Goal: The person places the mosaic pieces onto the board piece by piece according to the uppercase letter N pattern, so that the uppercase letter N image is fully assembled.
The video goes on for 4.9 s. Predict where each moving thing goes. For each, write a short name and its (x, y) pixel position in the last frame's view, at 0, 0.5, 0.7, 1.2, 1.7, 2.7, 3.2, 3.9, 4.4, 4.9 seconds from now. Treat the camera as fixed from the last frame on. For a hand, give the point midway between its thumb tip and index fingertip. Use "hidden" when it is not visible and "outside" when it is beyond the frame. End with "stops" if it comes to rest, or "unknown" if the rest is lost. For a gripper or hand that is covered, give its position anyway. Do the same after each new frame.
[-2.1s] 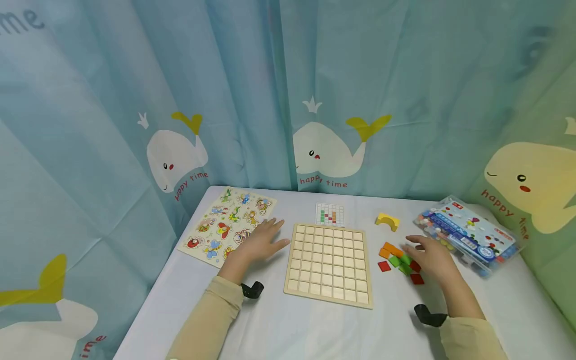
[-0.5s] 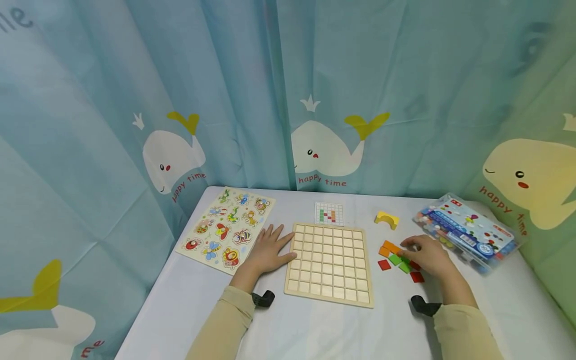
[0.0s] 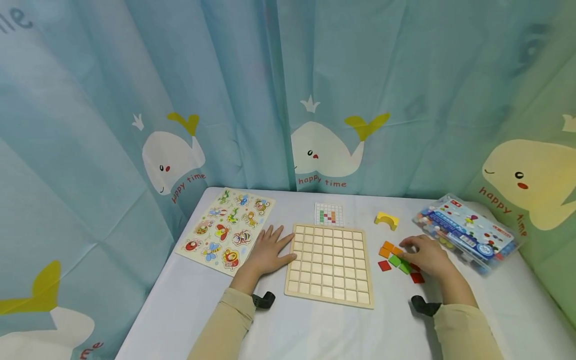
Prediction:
orange square mosaic tile: (397, 251) (400, 248) (400, 247) (401, 244) (396, 236) (361, 242) (349, 244) (341, 248) stops
right hand: (410, 252) (412, 250) (413, 250) (414, 248) (406, 238) (372, 243) (361, 244) (352, 248) stops

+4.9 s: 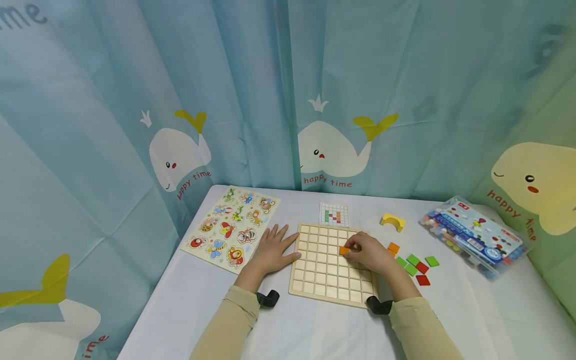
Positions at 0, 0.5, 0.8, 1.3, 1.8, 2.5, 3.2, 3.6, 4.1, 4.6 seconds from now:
right hand: (357, 251) (355, 251) (355, 251) (355, 251) (361, 245) (401, 238) (409, 243) (405, 247) stops

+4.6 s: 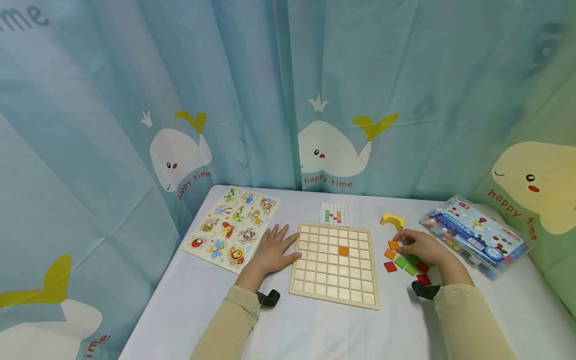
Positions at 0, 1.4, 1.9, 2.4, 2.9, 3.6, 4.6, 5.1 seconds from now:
orange square mosaic tile: (394, 245) (390, 236) (378, 237) (362, 246) (350, 252) (345, 259) stops
right hand: (407, 247) (402, 238) (391, 239) (374, 247) (363, 254) (356, 260) stops

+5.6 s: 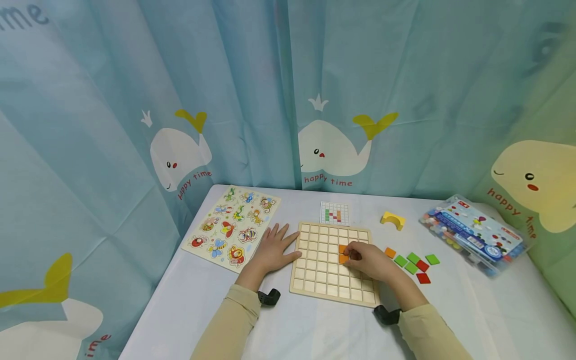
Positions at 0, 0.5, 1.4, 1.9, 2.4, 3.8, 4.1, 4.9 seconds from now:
orange square mosaic tile: (391, 253) (391, 253) (391, 253) (390, 252) (390, 252) (391, 251) (391, 249) (380, 244)
right hand: (356, 260) (362, 255) (405, 246) (405, 249) (402, 253) (403, 254) (404, 253) (393, 246)

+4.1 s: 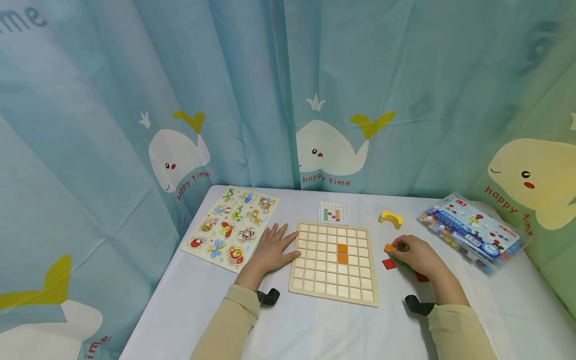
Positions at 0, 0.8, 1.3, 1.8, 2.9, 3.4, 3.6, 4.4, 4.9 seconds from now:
orange square mosaic tile: (390, 248) (379, 243) (364, 249) (353, 256) (344, 267) stops
right hand: (402, 251) (392, 245) (378, 249) (366, 258) (356, 269) (355, 270) (355, 270) (355, 270) (360, 266)

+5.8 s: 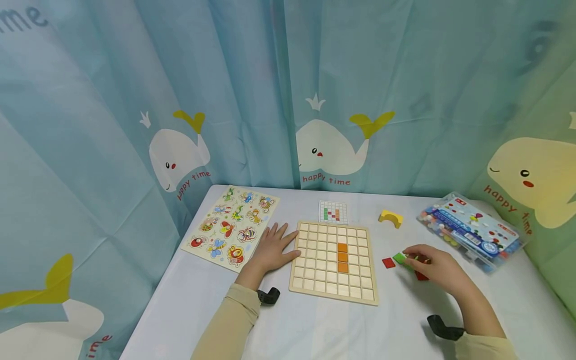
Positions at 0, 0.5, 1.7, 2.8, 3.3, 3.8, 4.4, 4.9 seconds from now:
red square mosaic tile: (421, 276) (421, 276) (421, 276) (422, 273) (417, 267) (391, 261) (365, 263) (349, 269)
right hand: (414, 257) (436, 265) (433, 275) (435, 274) (429, 269) (404, 263) (379, 264) (363, 271)

